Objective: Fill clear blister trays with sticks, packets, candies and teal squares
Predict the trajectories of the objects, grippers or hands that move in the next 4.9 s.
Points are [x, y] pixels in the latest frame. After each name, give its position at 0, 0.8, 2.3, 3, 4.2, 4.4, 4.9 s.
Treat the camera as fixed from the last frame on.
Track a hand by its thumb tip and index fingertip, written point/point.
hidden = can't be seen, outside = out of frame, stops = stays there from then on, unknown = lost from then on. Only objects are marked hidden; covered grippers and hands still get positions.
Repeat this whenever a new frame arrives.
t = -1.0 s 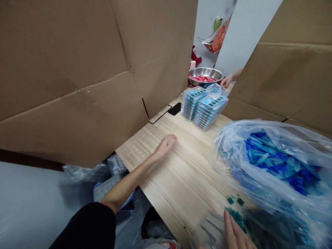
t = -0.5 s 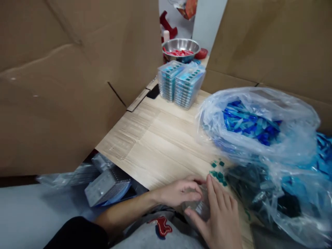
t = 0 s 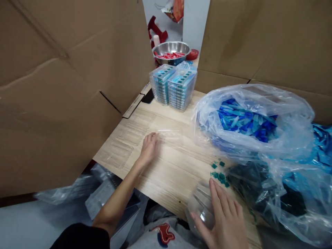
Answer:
stack of clear blister trays: [203, 205] [199, 209] [197, 211] [199, 208] [211, 208] [213, 209] [218, 222]
clear blister tray: [169, 138] [166, 124] stops
plastic bag of blue sticks: [250, 123] [250, 123] [250, 123] [250, 123] [266, 124] [268, 125] [260, 123]
left hand: [161, 142]/[162, 139] [209, 204]/[216, 209] [202, 203]/[205, 203] [136, 159]/[138, 160] [246, 132]/[243, 129] [241, 139]/[238, 135] [207, 174]/[206, 178]
right hand: [194, 209]/[212, 179] [189, 213]/[210, 179] [188, 212]/[209, 178] [190, 210]/[205, 178] [197, 214]/[212, 187] [195, 216]/[214, 187] [206, 217]/[225, 189]

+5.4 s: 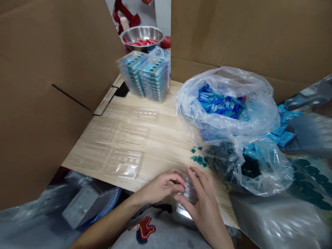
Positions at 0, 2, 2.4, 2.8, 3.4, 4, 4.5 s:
stack of clear blister trays: [185, 199] hidden [192, 186] [196, 192] [183, 195] [194, 199] [188, 200]
clear blister tray: hidden hidden hidden hidden hidden [168, 163] [163, 148]
left hand: [185, 189]/[184, 190] [159, 133]/[160, 127] [199, 139]/[200, 139] [204, 141]/[205, 143] [181, 181]/[180, 186] [167, 175]/[171, 164] [184, 186]/[183, 187]

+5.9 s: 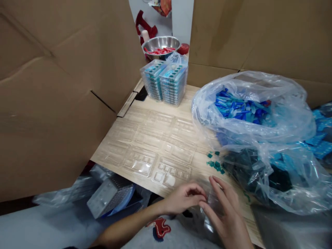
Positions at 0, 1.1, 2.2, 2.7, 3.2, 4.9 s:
stack of clear blister trays: [209, 209] [248, 239] hidden hidden [153, 188] hidden
clear blister tray: hidden [206, 198] [207, 191] [209, 186] hidden [205, 193]
left hand: [202, 197]/[203, 200] [196, 187]/[197, 191] [208, 204]/[212, 195] [214, 203]/[216, 190] [116, 198]/[129, 178] unknown
right hand: [205, 200]/[212, 179] [252, 232]/[250, 214] unknown

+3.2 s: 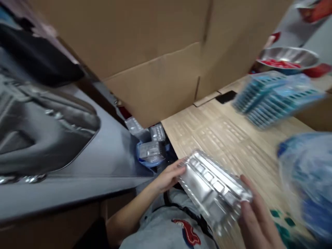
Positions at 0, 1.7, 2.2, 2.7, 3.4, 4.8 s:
handful of teal squares: [284, 228] [284, 228] [284, 228] [284, 228] [283, 245] outside

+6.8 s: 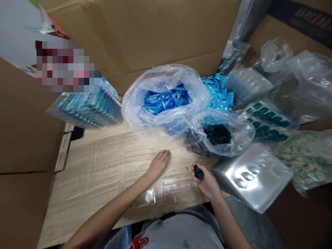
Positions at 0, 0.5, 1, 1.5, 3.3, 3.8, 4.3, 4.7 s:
clear blister tray: [177, 188] [177, 188] [177, 188] [177, 188] hidden [166, 159] [166, 150] [160, 153]
handful of teal squares: [199, 172] [183, 165] [200, 180] [211, 195] hidden hidden hidden hidden
left hand: [165, 159]/[171, 156] [180, 161]/[183, 162] [175, 168]/[179, 166] [176, 166]/[181, 164] unknown
right hand: [195, 160]/[193, 165] [182, 151]/[177, 154] [195, 167]/[194, 172] [207, 181]/[204, 185] outside/[316, 20] unknown

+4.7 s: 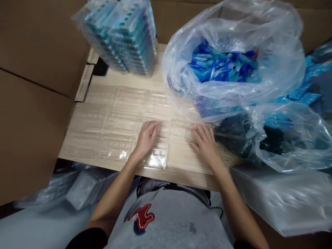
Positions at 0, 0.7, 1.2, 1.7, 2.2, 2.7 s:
clear blister tray: [186, 131] [188, 135] [199, 144] stops
plastic bag of teal squares: [270, 138] [270, 138] [270, 138] [271, 144] [273, 141] [290, 142]
left hand: [156, 126]/[161, 123] [182, 138]/[182, 140] [201, 158]/[204, 156] [247, 162]/[273, 163] [258, 155]/[286, 149] [206, 156]/[211, 151]
right hand: [190, 142]/[189, 129] [193, 143]/[188, 142] [202, 180]/[196, 171] [223, 198]/[211, 190] [230, 190]/[221, 182] [212, 176]/[205, 172]

